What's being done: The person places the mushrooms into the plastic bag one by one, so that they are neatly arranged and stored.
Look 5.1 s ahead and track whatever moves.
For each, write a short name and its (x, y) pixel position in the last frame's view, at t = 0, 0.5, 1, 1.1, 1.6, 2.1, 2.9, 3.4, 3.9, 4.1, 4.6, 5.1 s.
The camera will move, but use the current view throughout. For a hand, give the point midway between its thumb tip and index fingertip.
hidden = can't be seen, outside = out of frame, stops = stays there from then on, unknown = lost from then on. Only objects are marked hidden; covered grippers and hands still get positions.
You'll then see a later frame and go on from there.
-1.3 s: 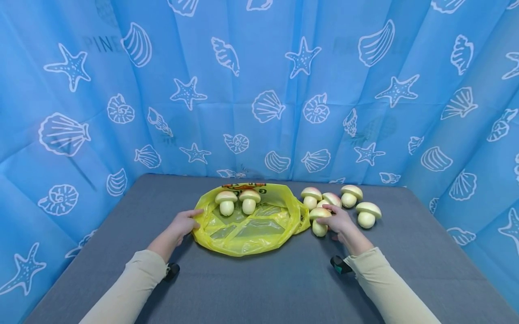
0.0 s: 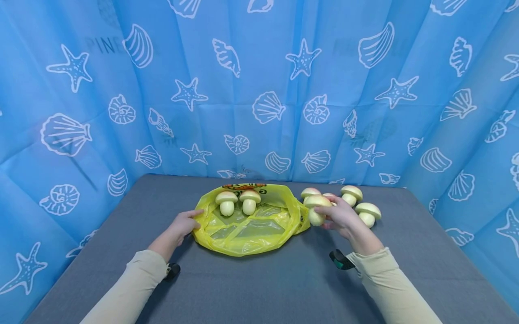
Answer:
cream toy mushroom: (317, 210) (309, 205) (298, 204) (296, 204) (289, 204) (281, 204) (273, 201) stops
right hand: (321, 203) (313, 197) (302, 198) (302, 198) (297, 200) (290, 201) (278, 204) (276, 204) (275, 201) (276, 201) (277, 202) (282, 204)

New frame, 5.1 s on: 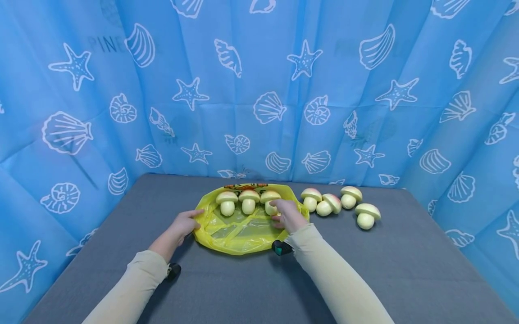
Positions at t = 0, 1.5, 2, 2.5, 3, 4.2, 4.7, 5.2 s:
right hand: (283, 204) (299, 199) (306, 198) (317, 197) (326, 195) (349, 191) (357, 193) (364, 194)

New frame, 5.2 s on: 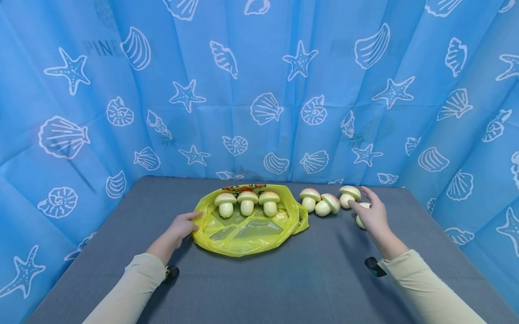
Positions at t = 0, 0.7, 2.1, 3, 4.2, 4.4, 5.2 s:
cream toy mushroom: (365, 215) (365, 215) (365, 215) (365, 215) (348, 210) (344, 209) (327, 210)
right hand: (362, 193) (369, 199) (375, 210) (376, 212) (359, 207) (356, 206) (338, 206)

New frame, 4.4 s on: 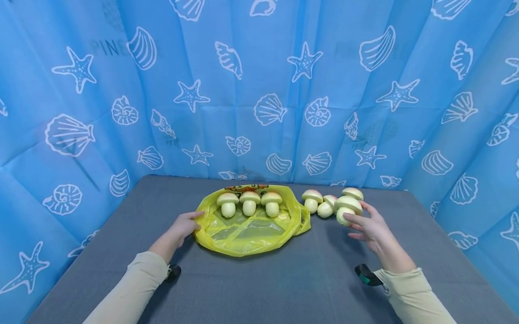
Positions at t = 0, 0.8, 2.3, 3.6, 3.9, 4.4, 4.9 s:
cream toy mushroom: (347, 211) (330, 211) (302, 214) (276, 215) (272, 215) (266, 216) (256, 218)
right hand: (359, 208) (341, 208) (312, 211) (286, 212) (281, 213) (274, 213) (265, 215)

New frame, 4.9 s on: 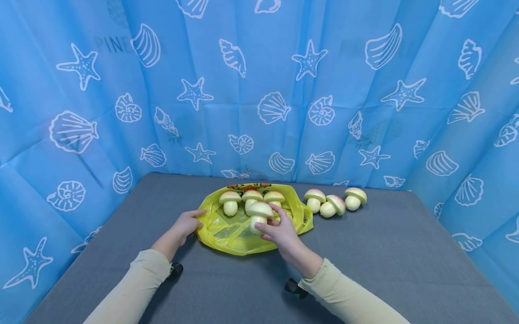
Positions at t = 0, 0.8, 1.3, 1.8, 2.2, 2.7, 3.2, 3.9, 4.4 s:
cream toy mushroom: (259, 217) (240, 224) (231, 225) (226, 227) stops
right hand: (268, 214) (248, 221) (237, 222) (231, 223) (229, 225) (232, 226) (246, 220) (266, 214) (282, 210)

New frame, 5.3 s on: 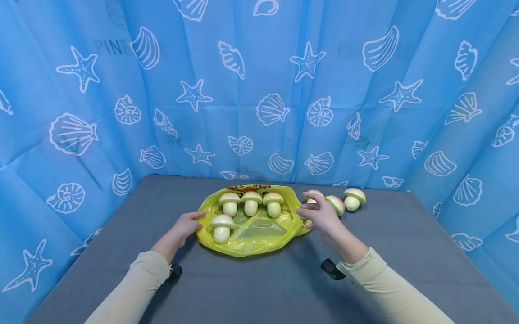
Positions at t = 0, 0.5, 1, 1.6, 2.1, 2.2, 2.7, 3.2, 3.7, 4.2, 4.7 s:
right hand: (305, 202) (319, 198) (332, 195) (347, 193) (356, 191) (357, 191) (361, 192) (362, 194) (359, 195) (359, 197) (367, 201)

